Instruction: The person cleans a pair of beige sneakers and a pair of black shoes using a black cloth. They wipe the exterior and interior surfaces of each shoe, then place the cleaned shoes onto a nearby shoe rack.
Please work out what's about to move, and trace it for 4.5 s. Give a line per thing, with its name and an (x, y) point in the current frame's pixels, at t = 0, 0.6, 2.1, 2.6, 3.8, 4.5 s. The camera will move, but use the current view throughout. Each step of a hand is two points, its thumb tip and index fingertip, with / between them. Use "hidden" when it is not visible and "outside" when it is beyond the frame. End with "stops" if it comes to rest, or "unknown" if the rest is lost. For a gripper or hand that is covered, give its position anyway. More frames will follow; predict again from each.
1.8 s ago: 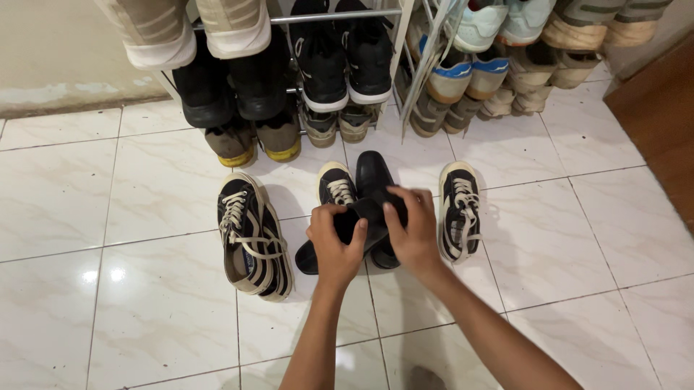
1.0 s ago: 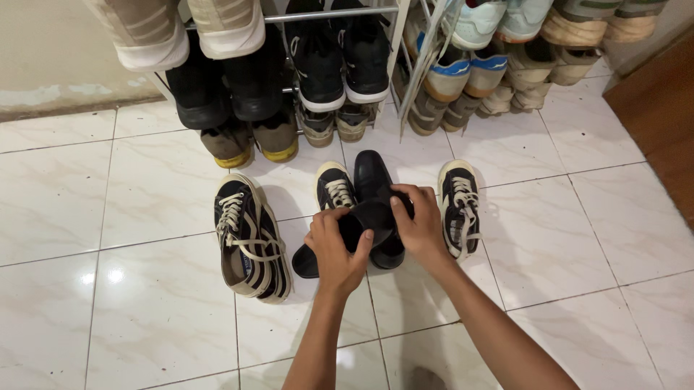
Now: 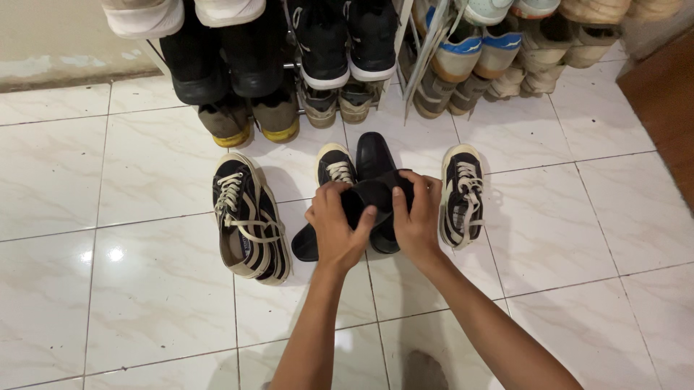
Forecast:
black leather loafer: (352, 220) (344, 210) (349, 208) (354, 208) (363, 207) (376, 218)
black cloth: (371, 196) (364, 177) (372, 183) (369, 185) (351, 194) (342, 205)
left hand: (375, 208)/(350, 185) (367, 204)/(346, 172) (372, 205)/(352, 168) (375, 207)/(352, 164) (361, 206)/(342, 189) (353, 210)/(341, 198)
right hand: (397, 190)/(403, 174) (367, 178)/(371, 157) (382, 189)/(386, 171) (402, 186)/(409, 170) (378, 221)/(381, 216) (383, 232)/(389, 218)

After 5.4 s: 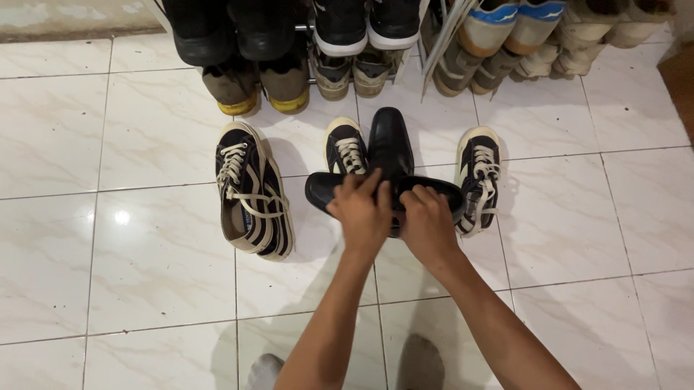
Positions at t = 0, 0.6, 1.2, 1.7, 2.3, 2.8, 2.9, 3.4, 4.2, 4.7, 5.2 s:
black cloth: (372, 182) (318, 173) (333, 179) (374, 184) (371, 185) (326, 180) (338, 187) (353, 188) (383, 190) (332, 183) (355, 178)
left hand: (387, 185)/(380, 170) (323, 182)/(315, 168) (340, 184)/(336, 166) (389, 204)/(380, 183) (390, 203)/(375, 182) (334, 200)/(326, 181) (353, 204)/(342, 185) (359, 207)/(356, 185) (394, 216)/(385, 194) (340, 205)/(334, 183) (366, 201)/(363, 176)
right hand: (398, 214)/(402, 205) (390, 211)/(398, 204) (391, 211)/(400, 207) (396, 211)/(404, 208) (395, 202)/(404, 204) (394, 201)/(405, 206) (395, 201)/(407, 206) (398, 196)/(408, 201) (404, 196)/(412, 200) (398, 195)/(406, 201) (405, 193)/(412, 198)

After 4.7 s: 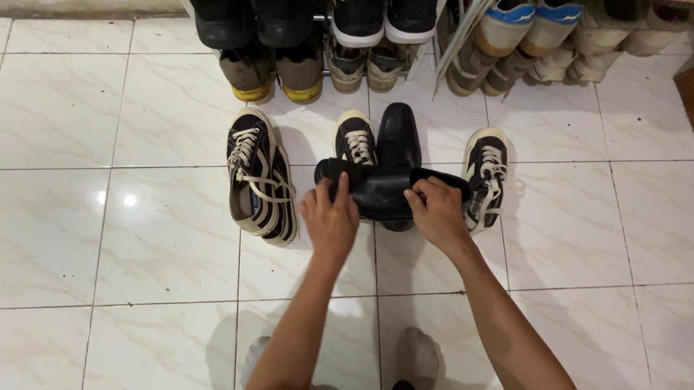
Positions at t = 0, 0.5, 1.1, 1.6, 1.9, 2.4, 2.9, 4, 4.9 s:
black leather loafer: (390, 190) (396, 187) (393, 190) (397, 184) (399, 183) (410, 162) (406, 164) (404, 173) (406, 174)
black cloth: (343, 174) (366, 171) (416, 155) (453, 141) (470, 138) (458, 139) (431, 159) (456, 156) (455, 153)
left hand: (349, 197)/(344, 174) (375, 194)/(373, 169) (425, 187)/(396, 149) (417, 185)/(391, 175) (408, 178)/(397, 177) (400, 149)/(409, 144) (400, 153)/(413, 139) (375, 171)/(367, 160) (398, 196)/(375, 173)
right hand: (406, 190)/(414, 196) (414, 188)/(420, 194) (415, 155)/(422, 127) (449, 138)/(456, 125) (468, 137)/(474, 119) (447, 140)/(462, 124) (426, 168)/(443, 150) (443, 166)/(449, 157) (447, 160)/(452, 149)

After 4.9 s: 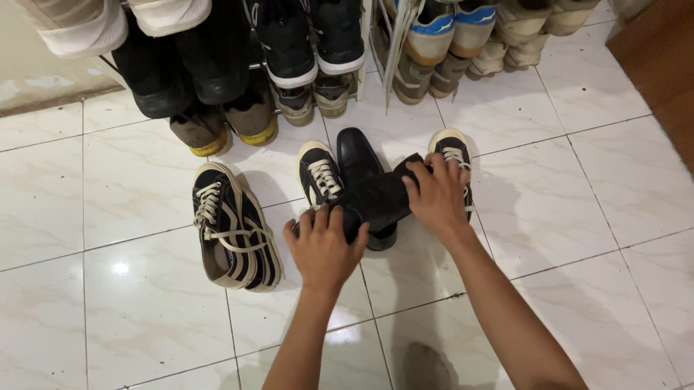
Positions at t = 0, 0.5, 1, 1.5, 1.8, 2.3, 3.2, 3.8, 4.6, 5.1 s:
black leather loafer: (367, 204) (374, 198) (372, 201) (371, 201) (367, 202) (369, 201) (349, 169) (276, 92) outside outside
black cloth: (411, 170) (377, 208) (404, 192) (407, 191) (415, 172) (414, 149) (386, 213) (367, 122) outside outside
left hand: (364, 226)/(337, 209) (356, 215)/(334, 200) (350, 207)/(333, 210) (346, 210)/(330, 209) (347, 211)/(330, 211) (350, 213)/(331, 209) (325, 202)/(324, 181) (320, 162)/(277, 110) (287, 13)/outside (278, 8)/outside
right hand: (405, 179)/(407, 167) (369, 225)/(378, 202) (390, 206)/(399, 186) (393, 207)/(396, 190) (399, 188)/(400, 171) (410, 164)/(415, 151) (387, 189)/(387, 167) (343, 125)/(354, 77) outside outside

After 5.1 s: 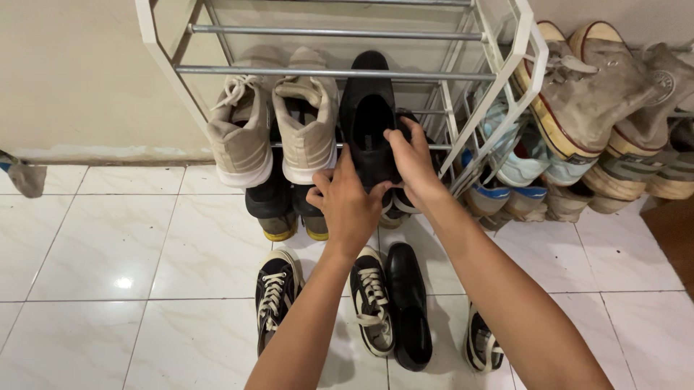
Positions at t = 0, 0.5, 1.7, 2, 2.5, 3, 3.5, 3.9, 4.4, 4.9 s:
black leather loafer: (371, 121) (385, 148) (438, 267) stops
black leather loafer: (408, 305) (408, 305) (406, 305) (404, 318) (393, 328) (389, 333) stops
black cloth: (402, 135) (417, 167) (455, 346) (478, 355) (425, 336) (447, 351) (454, 355) (449, 360) (456, 358) (436, 359)
left hand: (389, 187)/(344, 147) (388, 193)/(347, 151) (417, 360)/(410, 353) (399, 353)/(404, 346) (401, 353)/(406, 348) (398, 348)/(400, 342) (387, 341)/(388, 335) (426, 359)/(417, 354) (422, 386)/(410, 383) (424, 374)/(414, 366)
right hand: (392, 131)/(399, 118) (417, 164)/(422, 147) (442, 355)/(456, 332) (484, 358)/(485, 339) (426, 343)/(422, 327) (445, 352)/(454, 340) (442, 362)/(454, 345) (449, 359)/(457, 349) (447, 362)/(461, 349) (431, 369)/(445, 355)

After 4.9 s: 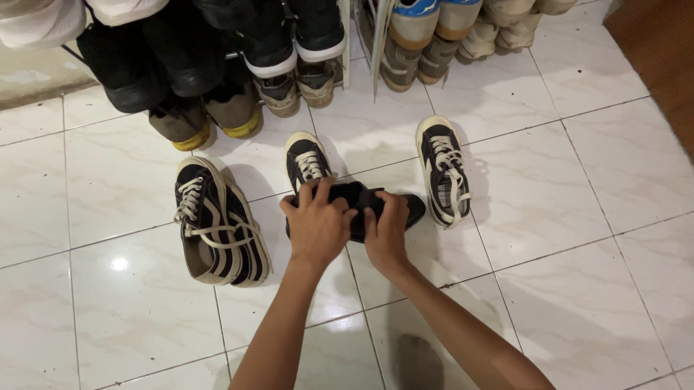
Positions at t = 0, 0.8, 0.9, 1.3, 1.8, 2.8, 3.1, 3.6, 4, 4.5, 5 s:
black cloth: (371, 202) (369, 208) (375, 208) (395, 203) (399, 202) (402, 195) (384, 205) (406, 201) (390, 203) (410, 191) (363, 206)
left hand: (353, 213)/(343, 208) (348, 208)/(343, 207) (349, 208)/(343, 207) (351, 208)/(349, 202) (349, 209)/(347, 204) (348, 200)/(341, 202) (347, 201)/(341, 204) (347, 199)/(340, 202) (346, 200)/(342, 202) (349, 202)/(343, 203) (347, 207)/(342, 205)
right hand: (368, 212)/(379, 195) (364, 219)/(373, 201) (370, 217)/(379, 200) (392, 206)/(400, 194) (394, 207)/(404, 192) (402, 206)/(406, 192) (380, 216)/(384, 203) (406, 215)/(407, 197) (385, 221)/(384, 205) (412, 201)/(413, 189) (364, 219)/(370, 199)

